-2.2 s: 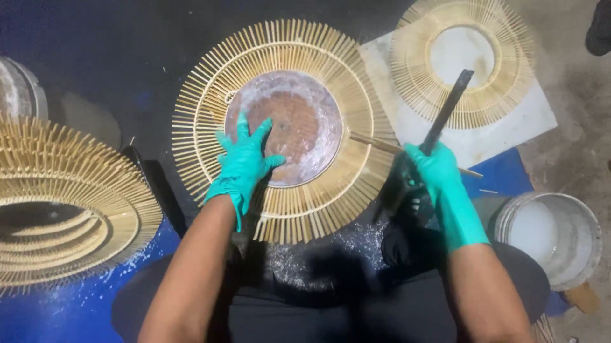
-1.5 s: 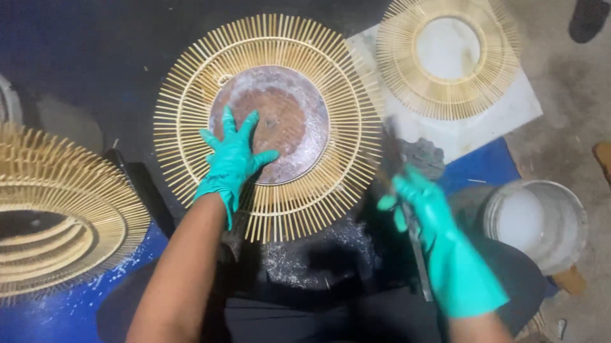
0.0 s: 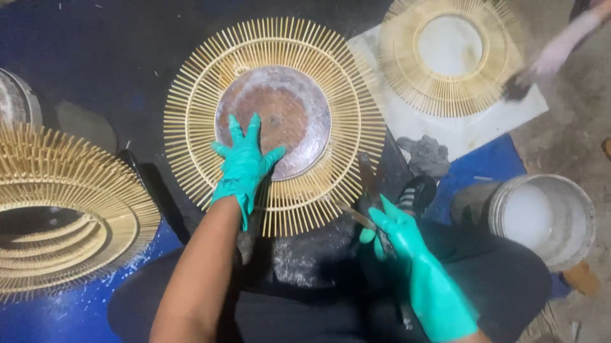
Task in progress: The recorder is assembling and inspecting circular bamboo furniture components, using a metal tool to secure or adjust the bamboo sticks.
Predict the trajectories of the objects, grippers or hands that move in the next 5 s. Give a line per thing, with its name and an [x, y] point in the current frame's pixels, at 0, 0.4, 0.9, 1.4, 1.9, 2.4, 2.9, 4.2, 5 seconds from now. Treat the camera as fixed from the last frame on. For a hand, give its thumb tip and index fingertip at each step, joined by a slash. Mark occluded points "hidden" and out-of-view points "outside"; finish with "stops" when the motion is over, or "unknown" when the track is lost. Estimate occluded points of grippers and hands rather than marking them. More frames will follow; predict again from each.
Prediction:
large bamboo sunburst frame with brown center disc: [273, 122] [275, 127] [282, 132] [280, 128] [278, 126] [280, 118] [288, 120] [284, 117] [285, 123]
long dark metal blade tool: [385, 238] [386, 230] [404, 185] [405, 148] [389, 233] [423, 136] [425, 138] [409, 214] [445, 165]
thin bamboo stick: [387, 233] [384, 211] [393, 180] [401, 151] [397, 233] [413, 148] [422, 149] [407, 207] [406, 165]
left hand: [287, 156]/[258, 118] [284, 160]/[253, 125] [281, 164]/[259, 127] [284, 167]/[256, 127] [283, 167]/[258, 126] [287, 168]/[255, 131] [278, 171]/[258, 132] [293, 167]/[254, 126] [285, 171]/[256, 132]
right hand: [378, 211]/[380, 198] [383, 198]/[388, 183] [390, 183]/[409, 161] [388, 147]/[417, 115] [385, 205]/[383, 190] [401, 140]/[413, 138] [404, 142]/[411, 145] [406, 185]/[398, 190] [419, 156]/[420, 145]

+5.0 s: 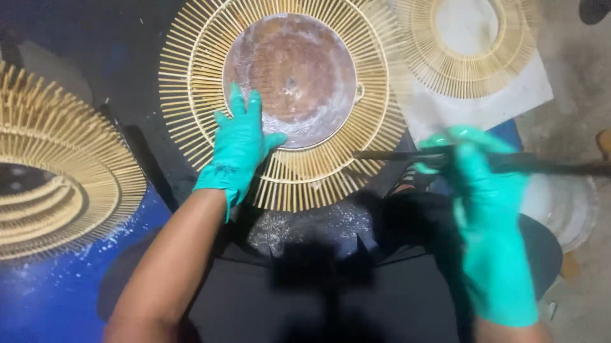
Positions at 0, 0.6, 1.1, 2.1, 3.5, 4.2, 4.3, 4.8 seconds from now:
large bamboo sunburst frame with brown center disc: [289, 84] [287, 86] [290, 87] [288, 87] [281, 79] stops
long dark metal blade tool: [487, 162] [454, 199] [468, 198] [454, 116] [389, 181] [486, 183] [443, 170] [442, 181]
thin bamboo stick: [439, 155] [380, 176] [398, 170] [440, 129] [385, 178] [425, 153] [390, 159] [389, 154]
right hand: [459, 147]/[459, 134] [387, 173]/[384, 163] [401, 167]/[401, 157] [431, 120]/[438, 113] [379, 169]/[390, 169] [445, 146]/[443, 141] [386, 159]/[383, 151] [383, 158]/[377, 145]

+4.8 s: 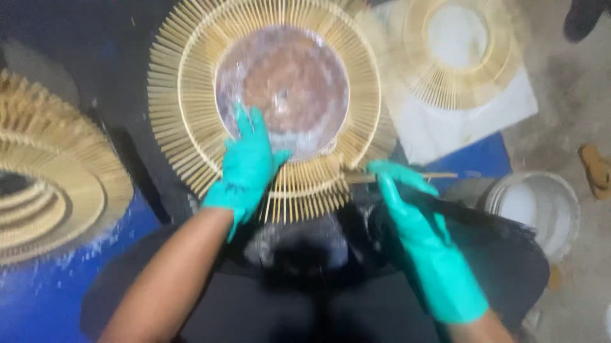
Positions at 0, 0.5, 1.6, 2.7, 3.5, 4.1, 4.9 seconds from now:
large bamboo sunburst frame with brown center disc: [282, 95] [289, 93] [289, 99] [296, 97] [290, 89] stops
long dark metal blade tool: [444, 205] [488, 121] [387, 233] [485, 128] [432, 117] [465, 123] [417, 145]
thin bamboo stick: [391, 176] [449, 133] [387, 233] [476, 138] [426, 122] [458, 128] [415, 144]
left hand: [287, 158]/[250, 113] [278, 143]/[258, 103] [295, 150]/[258, 94] [285, 144]/[262, 105] [296, 146]/[251, 97] [288, 139]/[257, 94] [297, 141]/[255, 87]
right hand: [386, 181]/[379, 167] [436, 132]/[439, 133] [383, 206]/[372, 199] [452, 131]/[478, 105] [416, 117]/[426, 105] [439, 122]/[468, 99] [402, 135]/[406, 133]

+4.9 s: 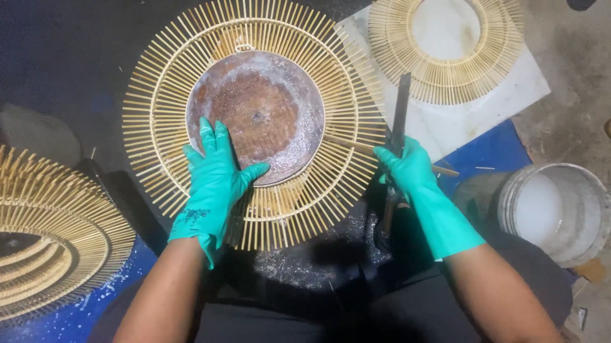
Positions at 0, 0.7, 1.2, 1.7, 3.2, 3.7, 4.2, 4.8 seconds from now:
large bamboo sunburst frame with brown center disc: [256, 118] [254, 108] [261, 113] [260, 112] [262, 118] [261, 121] [259, 122] [261, 130]
long dark metal blade tool: [394, 157] [459, 159] [459, 184] [466, 118] [453, 120] [417, 142] [391, 233] [385, 223]
thin bamboo stick: [391, 156] [386, 166] [373, 174] [431, 141] [433, 142] [406, 149] [390, 218] hidden
right hand: [375, 149]/[382, 145] [380, 157]/[373, 156] [380, 164]/[370, 163] [412, 135]/[418, 138] [415, 132]/[419, 138] [401, 139]/[407, 129] [384, 198]/[380, 179] [382, 188]/[379, 167]

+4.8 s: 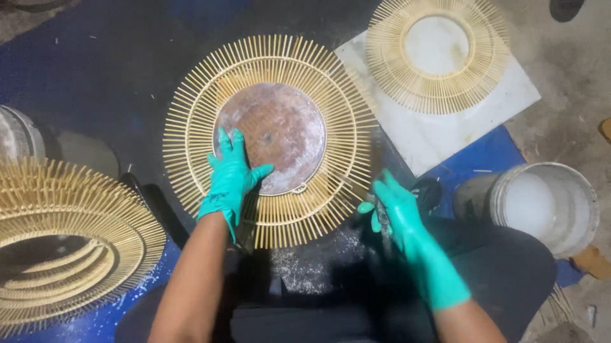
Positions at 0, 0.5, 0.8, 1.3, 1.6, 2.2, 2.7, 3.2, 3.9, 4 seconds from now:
large bamboo sunburst frame with brown center disc: [268, 139] [271, 141] [269, 142] [265, 133] [265, 138] [261, 130] [254, 130] [256, 122] [261, 126] [262, 128]
long dark metal blade tool: [384, 214] [388, 206] [393, 214] [384, 229] [379, 210] [375, 219] [358, 236] [411, 103] [389, 124] [397, 105]
thin bamboo stick: hidden hidden hidden [389, 229] [382, 213] hidden hidden [407, 119] [389, 138] [404, 127]
left hand: [271, 170]/[234, 128] [268, 174]/[238, 128] [266, 172]/[236, 124] [266, 168]/[234, 123] [271, 166]/[233, 125] [274, 160]/[227, 127] [275, 154]/[223, 136] [270, 163]/[229, 136] [272, 170]/[228, 135] [271, 171]/[232, 135]
right hand: [378, 181]/[376, 164] [383, 178]/[381, 166] [377, 183]/[379, 170] [373, 202]/[378, 188] [373, 187]/[378, 173] [370, 190]/[375, 181] [356, 209]/[352, 208] [389, 117]/[400, 112] [372, 135]/[380, 135] [375, 129]/[385, 128]

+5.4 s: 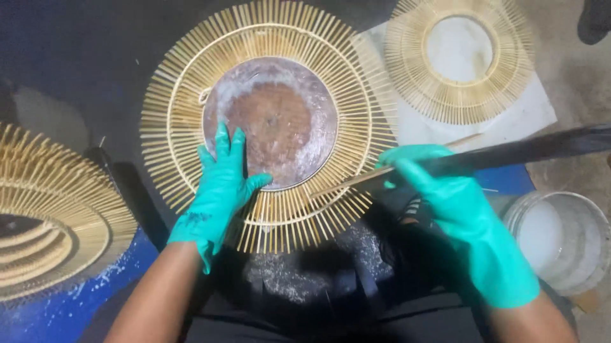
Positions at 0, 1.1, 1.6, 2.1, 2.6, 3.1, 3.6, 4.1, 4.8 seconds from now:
long dark metal blade tool: [482, 158] [423, 136] [486, 138] [475, 184] [478, 183] [491, 187] [507, 128] [426, 136] [435, 240]
thin bamboo stick: [396, 167] [417, 157] [406, 154] [398, 181] [410, 164] [418, 164] [444, 149] [419, 155] [381, 209]
left hand: [268, 179]/[238, 129] [277, 177]/[240, 131] [273, 179]/[241, 135] [270, 177]/[242, 131] [269, 178]/[245, 135] [269, 179]/[245, 132] [262, 174]/[254, 136] [275, 184]/[246, 133] [275, 182]/[245, 135]
right hand: [399, 163]/[390, 159] [396, 145]/[399, 154] [410, 139]/[405, 143] [392, 179]/[386, 177] [401, 170]/[393, 162] [411, 170]/[402, 163] [434, 144]/[433, 149] [399, 144]/[404, 152] [380, 209]/[376, 203]

